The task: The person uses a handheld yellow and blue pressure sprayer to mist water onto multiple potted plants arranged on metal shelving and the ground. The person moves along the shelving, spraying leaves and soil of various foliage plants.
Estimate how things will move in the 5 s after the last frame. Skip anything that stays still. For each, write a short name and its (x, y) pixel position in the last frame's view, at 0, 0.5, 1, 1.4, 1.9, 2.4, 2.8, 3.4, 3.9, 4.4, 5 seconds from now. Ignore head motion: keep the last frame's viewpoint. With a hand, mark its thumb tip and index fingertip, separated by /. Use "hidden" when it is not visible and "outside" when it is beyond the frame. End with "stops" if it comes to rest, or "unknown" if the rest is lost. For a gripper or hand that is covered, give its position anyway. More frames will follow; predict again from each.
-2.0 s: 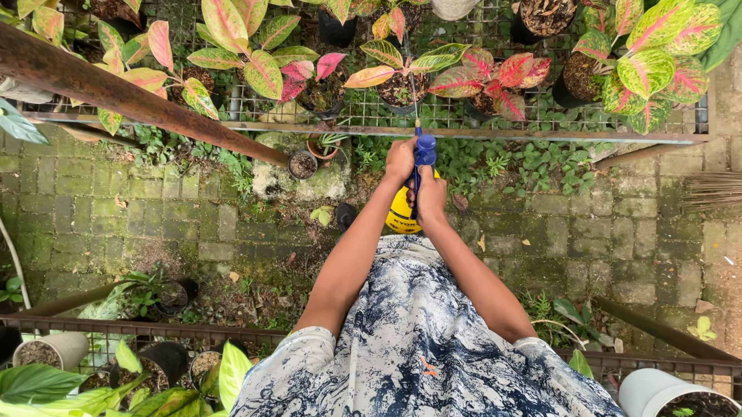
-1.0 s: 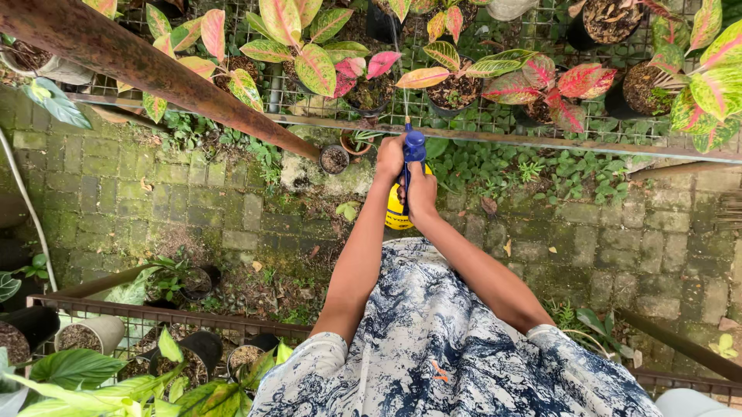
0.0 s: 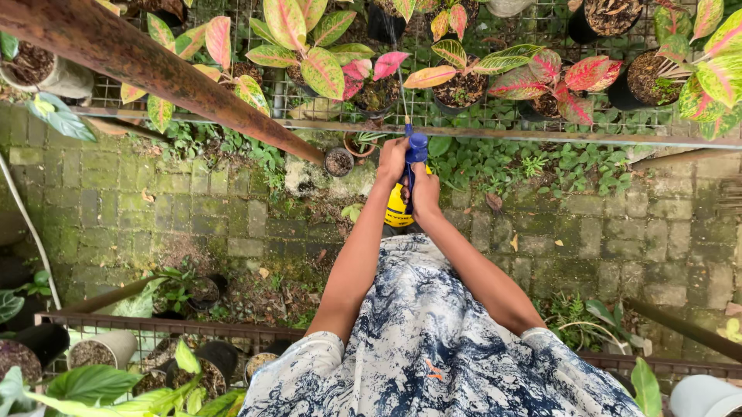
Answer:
yellow and blue pressure sprayer: (408, 183) (410, 188) (386, 178) (376, 180) (383, 184) stops
left hand: (409, 140)/(410, 148) (407, 141)/(408, 149) (392, 134)/(394, 142) (381, 136)/(386, 147) (390, 136)/(392, 144) (390, 139)/(394, 148) (389, 135)/(393, 147) (391, 141)/(396, 141) (387, 140)/(391, 149) (393, 138)/(395, 148) (388, 137)/(388, 146)
right hand: (417, 162)/(409, 182) (416, 167)/(410, 186) (391, 160)/(383, 178) (381, 159)/(373, 180) (389, 164)/(380, 183) stops

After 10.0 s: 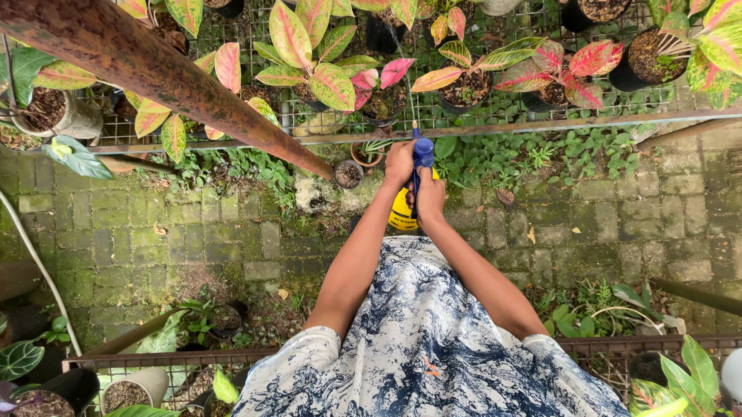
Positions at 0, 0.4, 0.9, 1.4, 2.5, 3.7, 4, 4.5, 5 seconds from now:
yellow and blue pressure sprayer: (414, 186) (411, 186) (413, 185) (412, 186) (406, 186) (398, 182) (397, 179) (378, 180) (376, 187)
left hand: (415, 139)/(416, 146) (412, 140)/(412, 147) (414, 138)/(415, 149) (413, 141)/(415, 147) (407, 141)/(407, 151) (401, 138)/(402, 145) (399, 136)/(403, 143) (370, 140)/(375, 145) (367, 137)/(373, 137)
right hand: (423, 166)/(414, 187) (419, 167)/(411, 189) (421, 166)/(412, 188) (421, 167)/(412, 188) (415, 169)/(407, 189) (404, 165)/(396, 185) (403, 162)/(397, 180) (378, 163)/(375, 182) (381, 168)/(376, 184)

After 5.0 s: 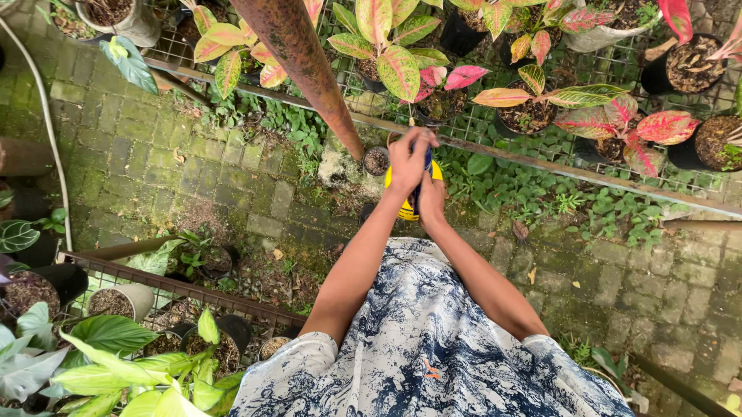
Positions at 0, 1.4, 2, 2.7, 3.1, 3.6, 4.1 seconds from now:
yellow and blue pressure sprayer: (415, 185) (425, 208) (294, 210) (251, 155) (251, 112) (248, 92) (200, 89)
left hand: (426, 135)/(431, 136) (445, 172)/(437, 185) (292, 163)/(293, 176) (247, 97)/(251, 108) (255, 76)/(268, 82) (274, 65)/(282, 78) (235, 67)/(240, 80)
right hand: (425, 168)/(414, 182) (433, 208)/(425, 222) (314, 197)/(314, 215) (277, 137)/(270, 152) (253, 95)/(243, 110) (238, 72)/(225, 84) (191, 76)/(176, 83)

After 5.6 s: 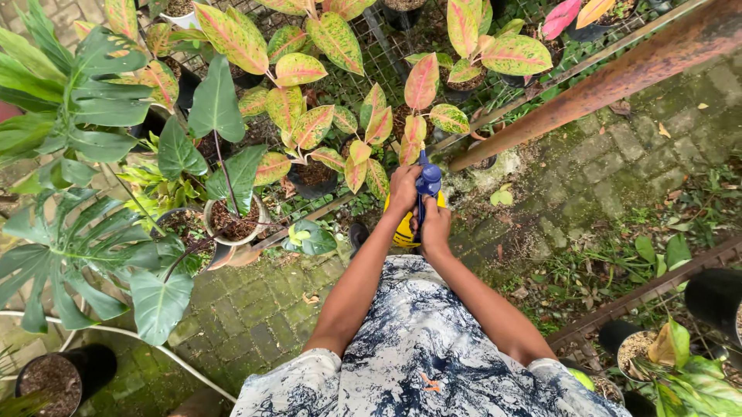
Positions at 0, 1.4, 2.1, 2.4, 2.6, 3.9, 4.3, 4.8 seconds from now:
left hand: (420, 174)/(423, 172) (408, 161)/(411, 173) (410, 159)/(412, 169) (406, 161)/(410, 172) (410, 159)/(412, 169) (407, 166)/(408, 175) stops

